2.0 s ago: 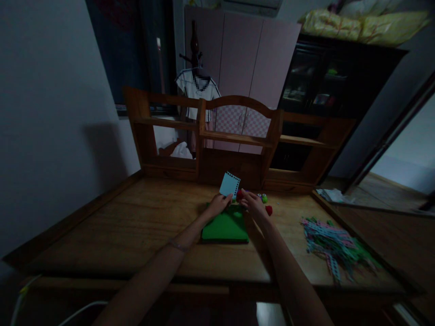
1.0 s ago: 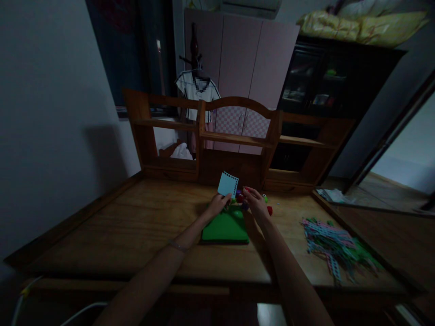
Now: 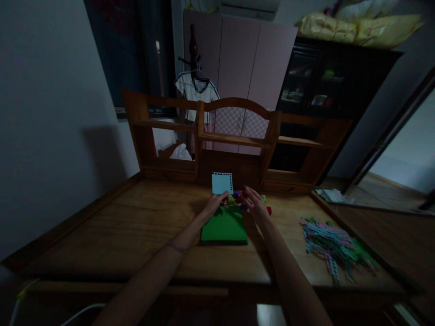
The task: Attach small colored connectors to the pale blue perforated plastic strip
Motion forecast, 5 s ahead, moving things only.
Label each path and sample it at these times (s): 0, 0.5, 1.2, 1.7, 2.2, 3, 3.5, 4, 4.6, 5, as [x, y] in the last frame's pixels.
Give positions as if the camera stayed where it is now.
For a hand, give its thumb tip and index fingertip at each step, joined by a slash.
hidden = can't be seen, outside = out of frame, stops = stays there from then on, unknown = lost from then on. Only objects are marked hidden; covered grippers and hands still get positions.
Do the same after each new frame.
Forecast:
pale blue perforated sheet: [222, 184] [226, 186] [228, 188] [231, 187] [228, 188] [231, 188] stops
left hand: [229, 191]/[229, 201] [231, 194]/[230, 205] [233, 197]/[232, 206] [233, 199]/[230, 207] [230, 195]/[230, 203] [231, 194]/[234, 194] stops
right hand: [250, 191]/[248, 189] [248, 189]/[243, 199] [244, 193]/[240, 203] unknown

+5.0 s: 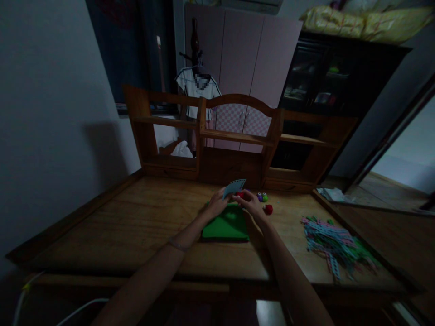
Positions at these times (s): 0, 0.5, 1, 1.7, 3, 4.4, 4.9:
pale blue perforated sheet: [234, 187] [235, 190] [232, 186] [233, 186] [232, 186] [225, 191] [225, 192]

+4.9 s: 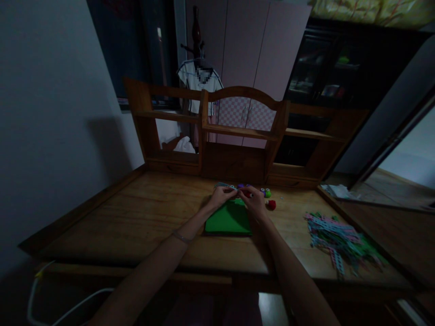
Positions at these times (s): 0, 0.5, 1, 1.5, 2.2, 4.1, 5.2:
pale blue perforated sheet: [228, 187] [227, 186] [227, 186] [230, 179] [234, 179] [231, 180] [231, 181]
right hand: [242, 192]/[240, 190] [241, 193]/[239, 191] [247, 187]/[245, 186] [252, 185]/[251, 188] [240, 193]/[238, 189] unknown

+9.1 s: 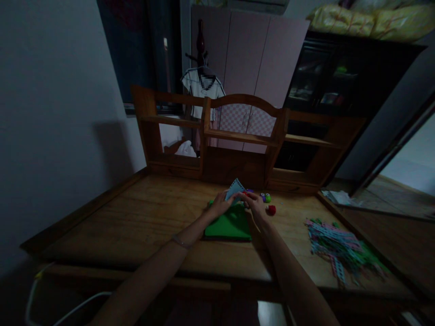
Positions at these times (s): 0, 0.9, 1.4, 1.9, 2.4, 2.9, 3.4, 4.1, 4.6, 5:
left hand: [237, 194]/[238, 197] [234, 191]/[235, 194] [232, 189]/[233, 191] [234, 191]/[233, 193] [235, 192]/[235, 194] [230, 185]/[232, 189] [237, 195]/[238, 196] stops

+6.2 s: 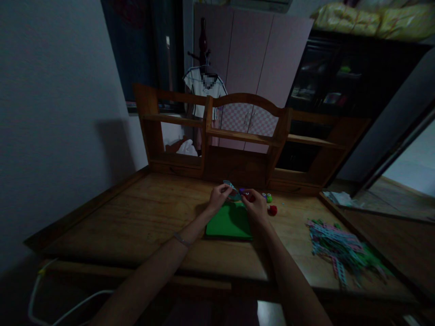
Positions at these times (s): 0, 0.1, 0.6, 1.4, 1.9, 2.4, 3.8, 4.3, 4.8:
left hand: [233, 188]/[234, 190] [233, 188]/[235, 190] [238, 193]/[241, 195] [239, 194]/[240, 198] [239, 195]/[240, 193] [239, 194]/[239, 194] [237, 192]/[237, 188] stops

